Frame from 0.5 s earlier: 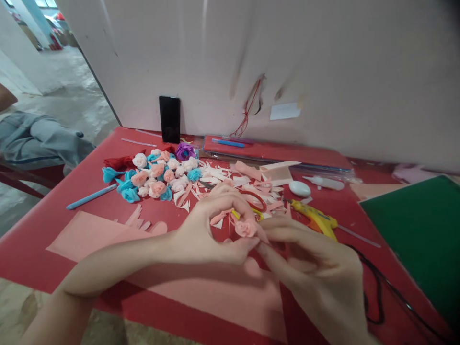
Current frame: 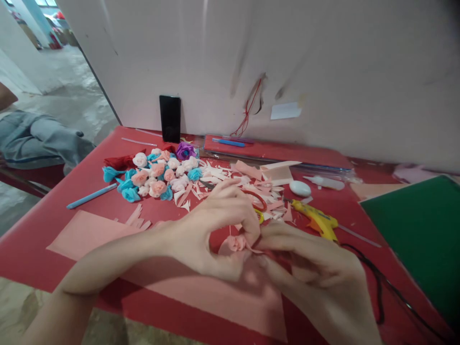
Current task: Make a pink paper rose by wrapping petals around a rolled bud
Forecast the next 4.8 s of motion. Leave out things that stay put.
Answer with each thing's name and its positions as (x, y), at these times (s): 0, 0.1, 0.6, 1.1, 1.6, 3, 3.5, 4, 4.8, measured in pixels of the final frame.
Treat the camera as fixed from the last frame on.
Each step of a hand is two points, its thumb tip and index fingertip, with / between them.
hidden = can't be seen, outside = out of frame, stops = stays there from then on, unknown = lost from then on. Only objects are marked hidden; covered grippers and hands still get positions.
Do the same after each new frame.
pink paper rose: (238, 243) (236, 247) (235, 251) (236, 239) (241, 234) (254, 216) (260, 215) (257, 217) (254, 219)
left hand: (241, 245)/(244, 250) (238, 247)/(245, 255) (233, 250)/(246, 261) (240, 241)/(243, 244) (240, 238)/(247, 241) (261, 222)/(257, 227) (238, 212)/(243, 218) (235, 211)/(241, 215) unknown
right hand: (252, 248)/(248, 255) (253, 246)/(250, 256) (242, 251)/(242, 251) (255, 245)/(243, 252) (262, 242)/(243, 250) (245, 227)/(247, 249) (249, 229)/(261, 261) (242, 230)/(253, 257) (241, 233)/(250, 257)

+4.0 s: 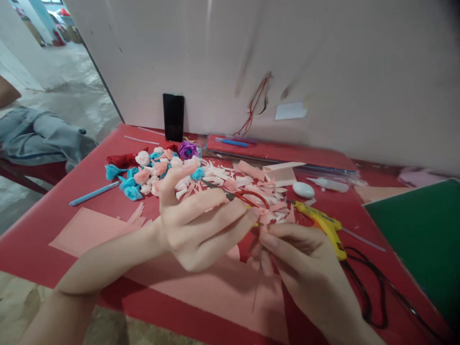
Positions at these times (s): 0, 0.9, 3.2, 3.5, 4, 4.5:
pink paper rose: (264, 218) (260, 220) (255, 223) (273, 221) (279, 237) (274, 245)
right hand: (248, 231)/(259, 259) (247, 235)/(257, 259) (244, 233)/(247, 247) (252, 229)/(250, 239) (262, 220)/(253, 224) (261, 229)/(256, 224)

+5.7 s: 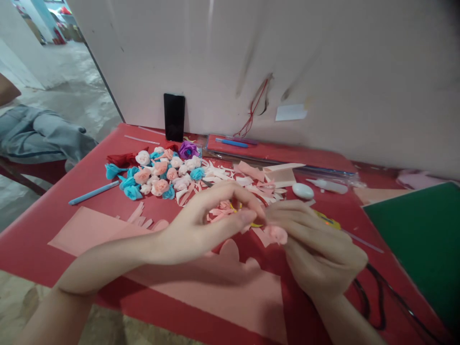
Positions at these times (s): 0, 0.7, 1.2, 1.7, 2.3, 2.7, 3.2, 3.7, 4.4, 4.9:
pink paper rose: (275, 235) (275, 225) (265, 222) (274, 255) (263, 255) (258, 259) (261, 260) (255, 259) (255, 261) (259, 265)
left hand: (259, 215)/(263, 225) (267, 236)/(283, 232) (264, 231)/(271, 229) (260, 239)/(282, 250) (272, 255)/(260, 259) (269, 251)/(253, 261) (265, 244)/(254, 249) (269, 253)/(257, 262) (262, 255)/(255, 264) (260, 260)/(258, 269)
right hand: (267, 225)/(263, 218) (265, 239)/(259, 241) (252, 229)/(250, 231) (281, 234)/(256, 234) (291, 252)/(260, 243) (290, 248)/(253, 246) (288, 243)/(262, 250) (287, 246)/(267, 257) (271, 265)/(259, 261) unknown

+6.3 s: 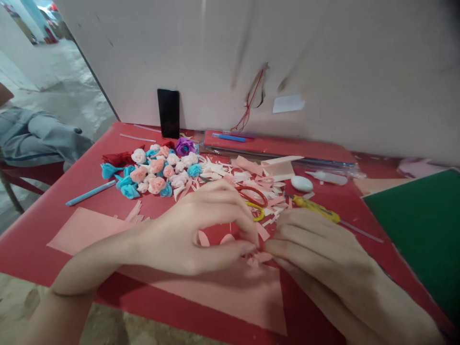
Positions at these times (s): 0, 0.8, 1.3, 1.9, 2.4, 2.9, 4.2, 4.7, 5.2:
pink paper rose: (256, 259) (255, 275) (251, 282) (251, 283) (253, 282) (261, 282) (270, 245) (264, 240) (264, 222)
left hand: (252, 242)/(255, 254) (252, 265)/(251, 286) (251, 271)/(247, 284) (251, 275)/(245, 286) (254, 266)/(243, 286) (259, 263)/(255, 269) (266, 233)/(258, 237) (265, 236)/(258, 236) (260, 223)/(258, 224)
right hand: (280, 255)/(268, 268) (278, 268)/(256, 283) (278, 272)/(241, 283) (276, 276)/(244, 287) (277, 277)/(240, 286) unknown

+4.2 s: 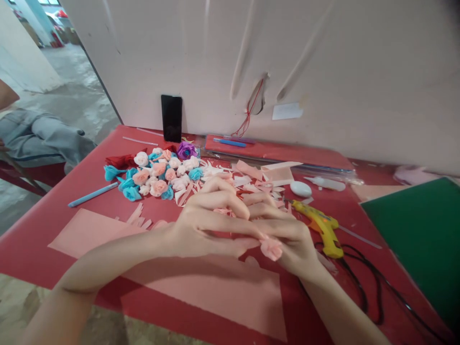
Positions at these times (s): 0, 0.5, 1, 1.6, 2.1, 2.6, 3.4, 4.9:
pink paper rose: (271, 248) (265, 244) (265, 226) (299, 206) (296, 206) (293, 208) (288, 210) (287, 212)
left hand: (268, 237)/(260, 241) (267, 240)/(260, 240) (262, 227)/(260, 228) (242, 241)/(242, 244) (218, 234)/(212, 236) (207, 237)/(198, 239) (194, 221)/(188, 233) (233, 250)/(228, 248)
right hand: (258, 242)/(234, 240) (255, 233)/(245, 242) (255, 218)/(244, 228) (284, 209)/(274, 224) (283, 209)/(276, 224) (282, 210)/(275, 228) (277, 211)/(268, 225) (274, 212)/(260, 222)

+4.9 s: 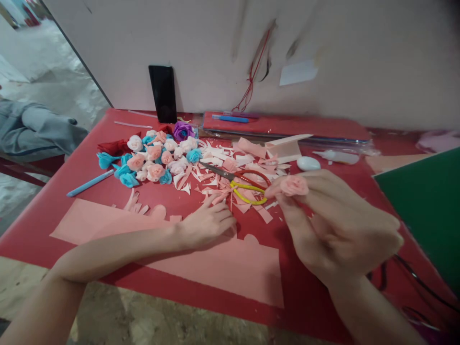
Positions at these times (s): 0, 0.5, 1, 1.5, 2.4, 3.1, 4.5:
pink paper rose: (293, 186) (295, 186) (296, 186) (298, 186) (297, 187) (298, 186) (295, 206)
left hand: (234, 230)/(230, 228) (235, 231)/(231, 229) (234, 230)/(230, 228) (235, 232)/(232, 230) (236, 234)/(237, 231) (229, 227)/(223, 226) (281, 191)/(299, 193)
right hand: (278, 188)/(261, 199) (281, 189)/(266, 201) (283, 189)/(264, 201) (284, 192)/(269, 206) (281, 191)/(268, 204) (283, 190)/(270, 203) (273, 201)/(260, 208)

